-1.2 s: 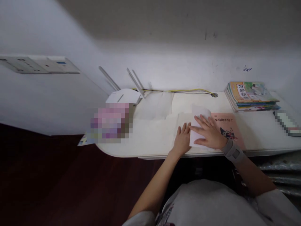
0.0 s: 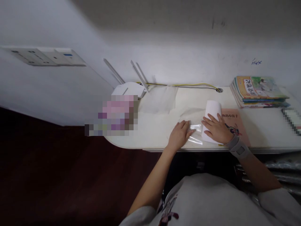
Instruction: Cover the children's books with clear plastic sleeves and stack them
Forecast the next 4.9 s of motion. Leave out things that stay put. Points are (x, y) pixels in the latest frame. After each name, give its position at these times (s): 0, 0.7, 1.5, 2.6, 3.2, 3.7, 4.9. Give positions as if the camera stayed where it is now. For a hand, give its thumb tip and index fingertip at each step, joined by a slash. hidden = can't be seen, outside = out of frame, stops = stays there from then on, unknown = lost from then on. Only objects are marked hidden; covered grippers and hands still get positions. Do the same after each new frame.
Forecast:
left hand: (193, 131)/(190, 122) (198, 137)/(193, 122) (193, 132)/(190, 125) (200, 118)/(196, 110) (198, 117)/(197, 111) (199, 117)/(197, 111) (198, 116)/(195, 108)
right hand: (205, 130)/(200, 123) (206, 114)/(207, 104) (210, 113)/(212, 107) (205, 117)/(208, 114) (205, 118)/(208, 115) (206, 118)/(207, 107) (199, 125)/(202, 113)

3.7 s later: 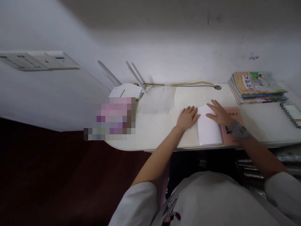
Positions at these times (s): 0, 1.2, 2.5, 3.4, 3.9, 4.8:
yellow children's book with house illustration: (223, 126) (220, 124) (214, 123) (214, 126) (214, 126) (210, 124)
clear plastic book sleeve: (198, 127) (201, 126) (214, 123) (216, 126) (214, 125) (210, 121)
left hand: (199, 115)/(197, 109) (198, 114)/(194, 107) (220, 118)/(212, 101) (202, 126)/(194, 115) (209, 127)/(203, 113) (191, 109)/(190, 110)
right hand: (206, 116)/(207, 105) (200, 123)/(201, 111) unknown

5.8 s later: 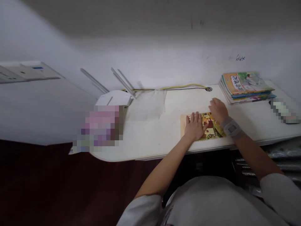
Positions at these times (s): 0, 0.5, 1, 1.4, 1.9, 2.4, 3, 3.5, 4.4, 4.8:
yellow children's book with house illustration: (203, 127) (201, 126) (201, 126) (201, 125) (201, 126) (201, 125) (202, 126) (202, 127) (203, 126) (228, 86)
clear plastic book sleeve: (203, 126) (201, 127) (202, 126) (201, 126) (201, 125) (201, 125) (202, 127) (202, 127) (201, 127) (222, 89)
left hand: (207, 124)/(200, 114) (195, 121)/(190, 113) (185, 118)/(181, 116) (182, 115)/(176, 106) (183, 117)/(180, 119) (184, 114)/(180, 120) (196, 117)/(196, 117) (195, 116)/(191, 116) (186, 128)/(184, 126) (203, 95)/(203, 93)
right hand: (209, 108)/(208, 106) (207, 121)/(205, 112) (207, 118)/(206, 113) (208, 115)/(207, 113) (215, 113)/(211, 112) (210, 109)/(216, 115) (209, 111)/(209, 111) (211, 119)/(209, 112) (211, 117)/(208, 112) (223, 115)/(221, 111)

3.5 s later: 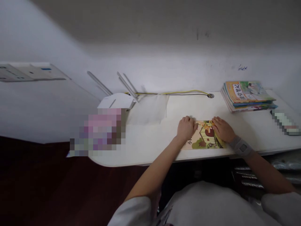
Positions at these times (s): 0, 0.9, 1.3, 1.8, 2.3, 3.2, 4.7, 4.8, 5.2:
yellow children's book with house illustration: (203, 134) (204, 134) (229, 97) (247, 88) (252, 90) (248, 92) stops
clear plastic book sleeve: (203, 134) (203, 134) (225, 97) (245, 88) (250, 90) hidden hidden hidden hidden
pink children's book: (98, 131) (98, 131) (98, 131) (98, 131) (98, 131) (98, 131) (98, 131) (93, 133) (112, 123)
clear plastic book sleeve: hidden hidden hidden hidden hidden (149, 114) (192, 132) stops
left hand: (197, 123)/(193, 122) (188, 136)/(185, 133) (206, 103)/(206, 101) (235, 90)/(236, 87) (227, 86)/(226, 87) (143, 122)/(135, 121) (134, 126)/(123, 117) (127, 126)/(114, 118) (111, 124)/(111, 124)
right hand: (213, 126)/(211, 119) (213, 125)/(210, 119) (225, 123)/(223, 119) (224, 122)/(222, 119) (225, 122)/(222, 118) (226, 123)/(224, 119) (225, 130)/(222, 123) (225, 129)/(222, 124) (212, 141)/(209, 131)

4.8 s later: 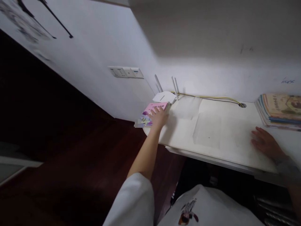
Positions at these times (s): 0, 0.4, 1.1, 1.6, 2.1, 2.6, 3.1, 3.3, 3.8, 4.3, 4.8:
pink children's book: (151, 114) (163, 110) (205, 129) (206, 131) (209, 130) (215, 131) (212, 132) (212, 132) (212, 134) (214, 136) (214, 136)
clear plastic book sleeve: (208, 130) (208, 130) (208, 130) (208, 130) (208, 130) (208, 130) (223, 134) (223, 134) (224, 135) (225, 137) (226, 138)
left hand: (171, 115)/(164, 107) (165, 110)/(163, 110) (197, 128)/(198, 126) (197, 130)/(197, 127) (209, 129)/(208, 118) (243, 148)/(243, 134) (236, 146)/(236, 137) (236, 146)/(235, 137) (238, 145)/(237, 136) (241, 150)/(240, 140) (240, 142)/(239, 130)
right hand: (253, 141)/(251, 135) (237, 148)/(236, 137) (235, 152)/(233, 140) (221, 152)/(218, 139) (217, 152)/(214, 141) (242, 148)/(243, 137) (246, 146)/(243, 137) (246, 145)/(243, 134) (249, 145)/(247, 134) (247, 144)/(245, 136) (243, 141)/(242, 134)

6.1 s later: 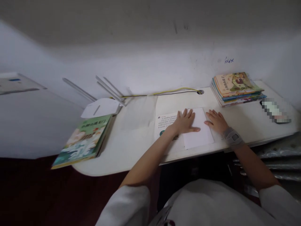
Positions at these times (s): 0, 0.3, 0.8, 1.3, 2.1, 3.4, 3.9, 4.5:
pink children's book: (183, 130) (183, 131) (189, 129) (188, 129) (188, 129) (188, 129) (198, 128) (208, 127)
clear plastic book sleeve: (192, 129) (191, 130) (191, 129) (188, 130) (188, 130) (189, 130) (189, 132) (185, 131)
right hand: (205, 121)/(206, 113) (204, 123)/(204, 115) (205, 123)/(204, 115) (203, 124)/(202, 116) (197, 133)/(196, 123) (201, 132)/(200, 122) (222, 112)/(213, 110) (218, 118)/(217, 106)

